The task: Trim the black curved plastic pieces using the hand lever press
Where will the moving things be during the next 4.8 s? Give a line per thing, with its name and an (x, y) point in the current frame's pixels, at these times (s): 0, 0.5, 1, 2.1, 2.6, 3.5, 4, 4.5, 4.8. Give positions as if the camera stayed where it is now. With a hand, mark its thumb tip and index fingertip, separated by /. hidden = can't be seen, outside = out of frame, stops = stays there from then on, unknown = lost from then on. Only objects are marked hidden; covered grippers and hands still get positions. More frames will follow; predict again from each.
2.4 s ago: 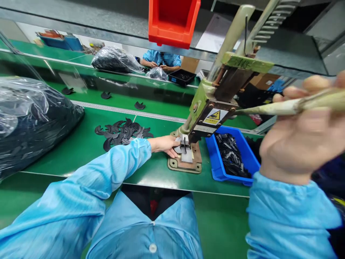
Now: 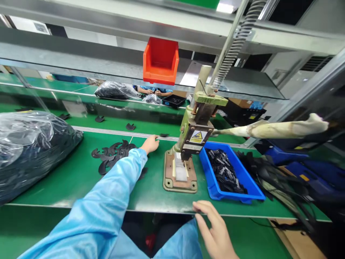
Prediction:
narrow black plastic strip: hidden hidden (223, 173) (227, 171) (229, 170) (151, 212) (154, 207) (176, 165) (179, 166)
left hand: (162, 141)/(160, 139) (138, 196)/(143, 182) (142, 192)/(145, 178) (142, 189)/(145, 176) (141, 189)/(145, 176) (147, 218)/(151, 206) (157, 208)/(152, 210) (173, 164)/(171, 162) (177, 165)/(178, 166)
right hand: (199, 216)/(193, 205) (222, 178)/(224, 171) (219, 181)/(222, 179) (225, 173)/(228, 175) (228, 173)/(229, 169) (156, 212)/(152, 207) (162, 210)/(153, 202) (257, 160)/(265, 146) (295, 123)/(276, 128)

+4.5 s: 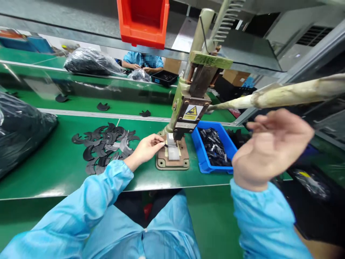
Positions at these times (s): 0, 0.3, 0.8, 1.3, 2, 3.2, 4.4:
tape-wrapped press lever: (280, 96) (275, 102) (222, 141) (221, 141) (221, 141) hidden (223, 141)
black curved plastic piece: hidden hidden hidden (124, 143) (135, 149) (168, 147) (173, 146)
left hand: (166, 144)/(164, 143) (170, 145)/(172, 146) (169, 146)/(172, 146) (121, 148)/(129, 137) (134, 150)/(132, 147) (174, 144)/(170, 142) (171, 150)/(172, 145)
right hand: (261, 133)/(273, 116) (335, 75)/(302, 87) (230, 169)/(226, 175) (227, 172)/(224, 177) (227, 173)/(225, 177) unknown

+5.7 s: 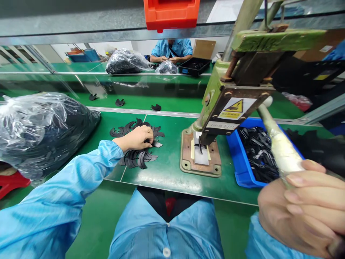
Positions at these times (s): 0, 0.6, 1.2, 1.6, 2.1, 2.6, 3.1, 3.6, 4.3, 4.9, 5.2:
tape-wrapped press lever: (285, 151) (286, 153) (287, 155) (285, 154) (286, 157) (286, 157) (288, 157) outside hidden hidden hidden
narrow black plastic strip: (200, 145) (200, 145) (200, 145) (200, 145) (200, 145) (200, 145) (200, 145) (200, 146) (196, 185) (198, 188) (199, 188)
black curved plastic piece: (201, 147) (201, 147) (201, 147) (201, 147) (201, 147) (201, 147) (201, 147) (200, 147) (191, 186) (193, 190) (193, 192)
black curved plastic piece: (150, 137) (159, 138) (169, 142) (187, 141) (193, 145) (192, 144) (192, 144) (193, 145) (182, 179) (185, 182) (185, 184)
left hand: (152, 146)/(151, 143) (164, 142)/(161, 140) (173, 146)/(168, 142) (193, 146)/(189, 144) (198, 146)/(195, 147) (197, 146)/(194, 145) (197, 147)/(193, 147) (197, 147)/(196, 147) (191, 183)/(185, 183) (197, 187)/(187, 187) (196, 184)/(186, 186)
right hand: (301, 219)/(300, 210) (304, 218)/(299, 214) (306, 217)/(303, 218) (302, 216)/(306, 219) (306, 217)/(305, 217) (309, 221)/(306, 219) (318, 221)/(303, 218) unknown

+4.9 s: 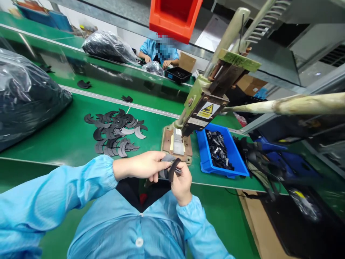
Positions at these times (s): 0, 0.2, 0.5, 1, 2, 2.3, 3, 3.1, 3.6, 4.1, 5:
narrow black plastic strip: (176, 170) (176, 170) (171, 164) (174, 165) (161, 104) stops
narrow black plastic strip: hidden hidden hidden hidden hidden (215, 150) (227, 151) (216, 157) (173, 177) (168, 174) (172, 170)
left hand: (177, 165)/(168, 168) (177, 163)/(167, 168) (173, 157)/(165, 161) (170, 159)/(159, 164) (162, 122)/(159, 124) (143, 162)/(147, 154) (151, 166)/(153, 159) (157, 170)/(160, 160) (169, 181)/(172, 174) (166, 178)/(171, 172) (165, 169)/(171, 168)
right hand: (170, 169)/(171, 168) (170, 168)/(170, 169) (171, 168)/(168, 164) (171, 170)/(168, 166) (219, 158)/(218, 153) (210, 157)/(212, 151) (227, 152)/(222, 147) (219, 158)/(213, 154) (181, 174)/(175, 175) (177, 171)/(174, 174) (180, 167)/(176, 170)

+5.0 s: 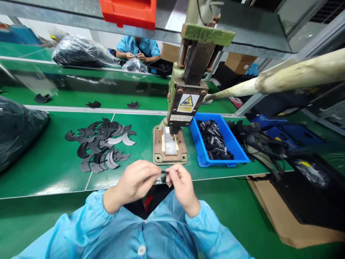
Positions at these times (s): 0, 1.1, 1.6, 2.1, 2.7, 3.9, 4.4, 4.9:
tape-wrapped press lever: (275, 79) (219, 131) (220, 133) (224, 135) (220, 133) stops
narrow black plastic strip: (163, 175) (170, 139) stops
black curved plastic piece: hidden hidden (129, 133) (137, 146) (154, 144) (165, 142) (167, 142) (170, 140)
left hand: (156, 175)/(161, 173) (162, 141)/(167, 139) (123, 141)/(130, 136) (136, 145)/(133, 145) (158, 146)/(150, 147) (170, 139)/(167, 139) (171, 140)/(164, 141) (167, 141)/(165, 142)
right hand: (172, 169)/(169, 172) (222, 162)/(222, 166) (221, 160)/(222, 165) (223, 172)/(224, 171) (223, 167)/(223, 167) (226, 166)/(222, 167) (224, 165)/(223, 167) (223, 164)/(224, 166)

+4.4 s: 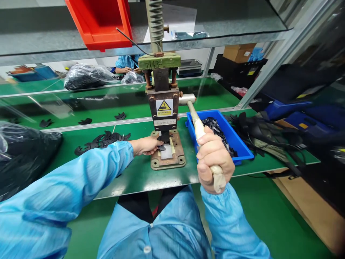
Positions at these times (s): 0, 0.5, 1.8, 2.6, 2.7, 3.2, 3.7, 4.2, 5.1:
tape-wrapped press lever: (199, 129) (199, 131) (202, 131) (201, 131) (201, 131) (200, 131) (200, 131) (200, 132) (229, 76)
narrow black plastic strip: (165, 144) (165, 144) (165, 144) (165, 144) (165, 144) (165, 144) (165, 144) (165, 144) (151, 158)
black curved plastic piece: (162, 147) (163, 145) (163, 145) (163, 145) (163, 145) (163, 145) (163, 145) (163, 145) (152, 158)
black curved plastic piece: hidden hidden (134, 145) (143, 138) (145, 137) (147, 135) (157, 142) (158, 142) (142, 158)
left hand: (166, 144)/(159, 147) (159, 146)/(158, 147) (128, 150)/(127, 150) (142, 140)/(143, 140) (141, 141)/(144, 141) (151, 138)/(147, 141) (161, 143)/(159, 143) (161, 143)/(160, 143) (147, 156)/(145, 160)
right hand: (198, 165)/(201, 167) (197, 164)/(201, 166) (194, 161)/(212, 163) (195, 161)/(206, 164) (195, 161)/(207, 164) (195, 159)/(207, 164) (195, 160)/(207, 165) (195, 159)/(206, 164) (174, 150)/(178, 141)

